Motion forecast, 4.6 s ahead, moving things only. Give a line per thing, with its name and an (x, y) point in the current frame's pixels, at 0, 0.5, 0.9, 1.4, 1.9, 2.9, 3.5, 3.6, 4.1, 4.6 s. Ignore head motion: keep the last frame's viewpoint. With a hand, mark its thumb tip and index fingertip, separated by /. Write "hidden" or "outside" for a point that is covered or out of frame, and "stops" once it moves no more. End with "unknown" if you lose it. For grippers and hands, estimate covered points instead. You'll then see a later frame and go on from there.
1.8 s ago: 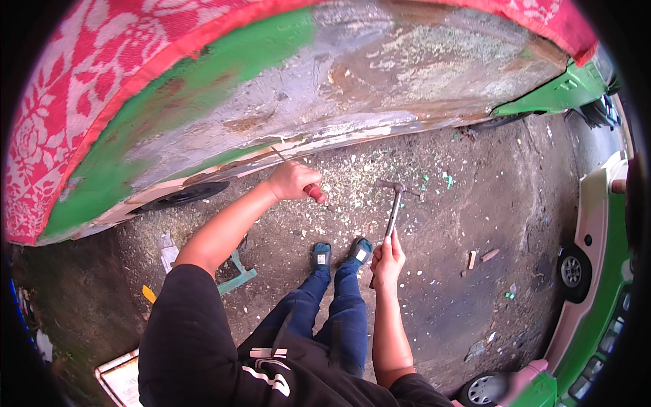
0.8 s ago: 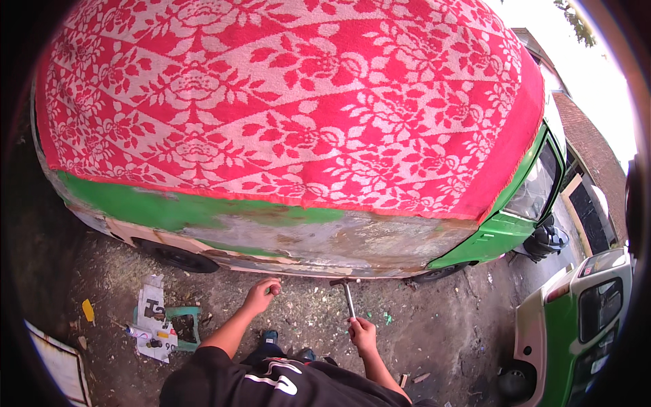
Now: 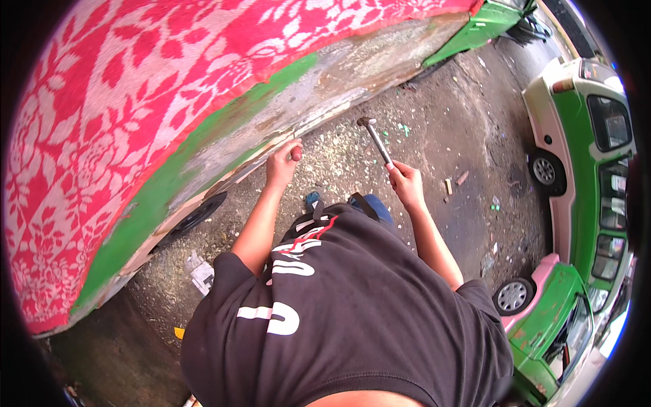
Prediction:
red-handled chisel: (296, 152) (294, 153) (288, 156) (283, 157) (283, 159) (290, 144) (288, 154) (291, 156) (302, 145) (296, 136)
metal hammer: (381, 150) (384, 153) (360, 153) (341, 167) (335, 167) (327, 177) (328, 174) (330, 176) (337, 173) (333, 167)
left hand: (296, 154)/(300, 143) (295, 154)/(299, 146) (288, 156)/(292, 148) (281, 160)/(287, 152) (281, 160)/(286, 154) (287, 145)/(293, 143) (286, 157)/(291, 155) (288, 157)/(293, 156) (298, 147)/(302, 143) (295, 141)/(298, 137)
right hand: (388, 165)/(386, 164) (390, 169)/(387, 170) (370, 167)/(368, 172) (347, 183)/(348, 184) (340, 183)/(342, 183) (327, 190)/(331, 183) (329, 188)/(333, 187) (330, 188)/(334, 188) (339, 187)/(341, 188) (338, 180)/(342, 170)

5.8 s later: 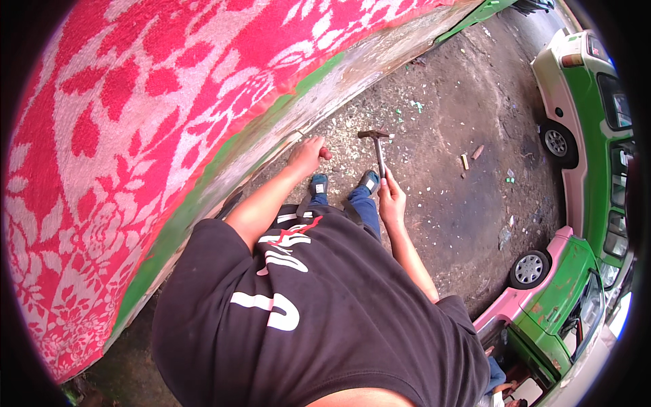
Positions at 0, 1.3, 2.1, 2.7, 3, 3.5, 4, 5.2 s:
red-handled chisel: (320, 151) (319, 145) (323, 151) (321, 182) (304, 211) (281, 243) (282, 239) (303, 213)
metal hammer: (381, 165) (382, 174) (400, 144) (410, 165) (396, 179) (338, 193) (344, 187) (369, 139)
left hand: (317, 153)/(322, 147) (318, 148)/(320, 140) (325, 153)/(325, 146) (322, 182)/(322, 176) (309, 207)/(306, 205) (284, 239)/(281, 238) (286, 234)/(282, 234) (306, 210)/(303, 207)
right hand: (381, 180)/(384, 168) (377, 190)/(381, 173) (409, 161)/(406, 145) (417, 180)/(415, 168) (404, 193)/(404, 180) (354, 209)/(354, 198) (363, 200)/(361, 194) (387, 149)/(383, 143)

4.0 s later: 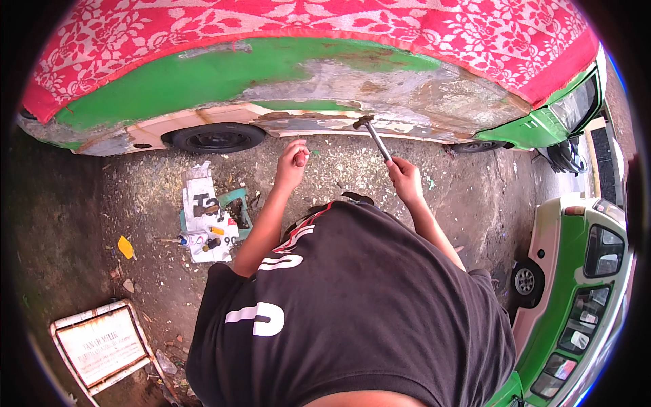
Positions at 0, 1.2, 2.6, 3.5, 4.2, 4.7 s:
red-handled chisel: (300, 158) (331, 152) (378, 138) (384, 137) (384, 138) (383, 142)
metal hammer: (380, 147) (412, 133) (409, 177) (396, 177) (403, 181) (407, 185)
left hand: (306, 156)/(305, 152) (334, 153)/(335, 147) (376, 141)/(380, 140) (383, 138)/(385, 135) stops
right hand: (388, 162)/(387, 162) (421, 145)/(418, 144) (407, 183)/(405, 180) (392, 183)/(395, 181) (398, 183)/(401, 183) (405, 188)/(408, 187)

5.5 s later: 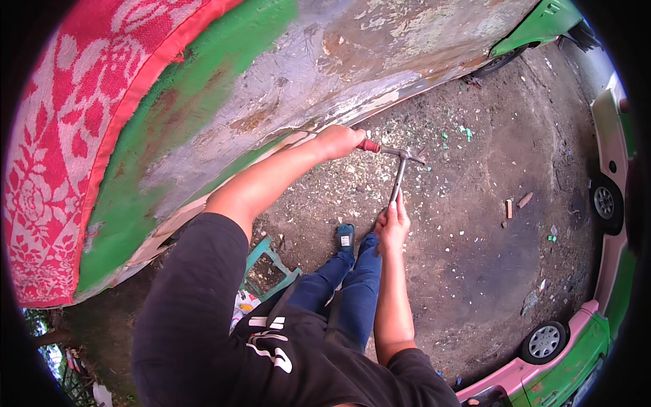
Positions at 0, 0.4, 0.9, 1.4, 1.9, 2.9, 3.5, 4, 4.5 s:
red-handled chisel: (359, 143) (357, 153) (358, 147) (359, 143) (359, 141) (361, 127) (332, 148) (357, 156) (343, 162)
metal hammer: (395, 191) (420, 205) (406, 202) (411, 198) (432, 196) (402, 171) (405, 177) (422, 212) (417, 211)
left hand: (352, 145)/(355, 140) (354, 153)/(355, 150) (352, 147)/(355, 143) (352, 145)/(356, 141) (353, 144)/(356, 137) (355, 129)/(356, 126) (330, 152)/(329, 147) (360, 162)/(358, 155) (348, 167)/(345, 161)
right hand: (393, 201)/(399, 188) (418, 216)/(424, 204) (402, 212)/(407, 202) (409, 208)/(416, 198) (429, 204)/(436, 195) (399, 181)/(404, 168) (401, 189)/(405, 176) (419, 223)/(425, 209) (414, 222)/(421, 207)

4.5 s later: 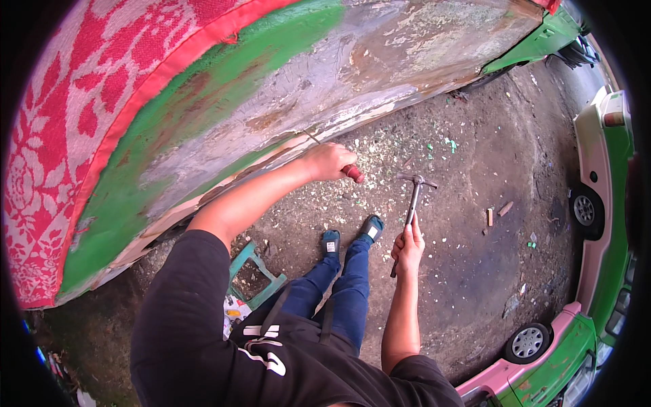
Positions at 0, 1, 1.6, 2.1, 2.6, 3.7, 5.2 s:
red-handled chisel: (343, 167) (348, 155) (348, 152) (349, 146) (347, 144) (318, 153) (262, 215)
metal hammer: (410, 217) (393, 205) (393, 203) (419, 209) (446, 223) (403, 201) (483, 206)
left hand: (347, 173)/(345, 166) (351, 160)/(349, 152) (354, 158)/(348, 149) (357, 153)/(349, 145) (356, 151)/(347, 143) (331, 156)/(317, 151) (268, 214)/(268, 207)
right hand: (408, 226)/(413, 213) (383, 220)/(397, 205) (383, 217)/(397, 202) (400, 221)/(417, 206) (434, 230)/(452, 223) (392, 219)/(407, 203) (478, 235)/(474, 221)

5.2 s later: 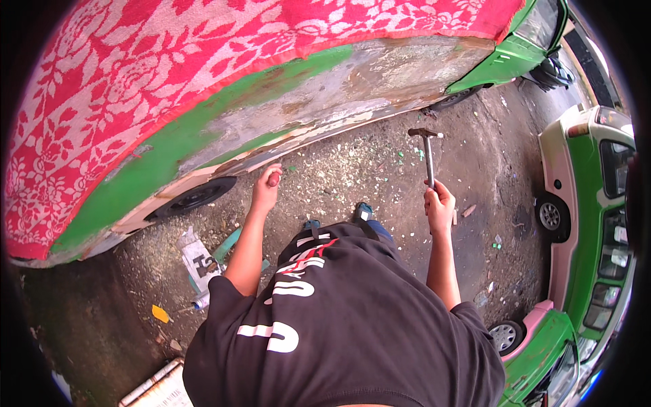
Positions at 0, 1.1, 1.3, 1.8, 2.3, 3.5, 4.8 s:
red-handled chisel: (274, 178) (314, 148) (314, 144) (315, 142) (316, 142) (306, 140) (318, 142)
metal hammer: (430, 171) (407, 131) (400, 128) (404, 138) (405, 141) (355, 158) (370, 166)
left hand: (278, 179)/(280, 172) (313, 156)/(318, 146) (312, 148)/(317, 138) (312, 146)/(317, 139) (314, 146)/(319, 141) (307, 145)/(309, 140) (316, 146)/(321, 141)
right hand: (428, 190)/(425, 181) (410, 140)/(404, 141) (402, 139)/(396, 140) (405, 148)/(400, 149) (409, 152)/(403, 153) (365, 171)/(363, 158) (377, 178)/(376, 165)

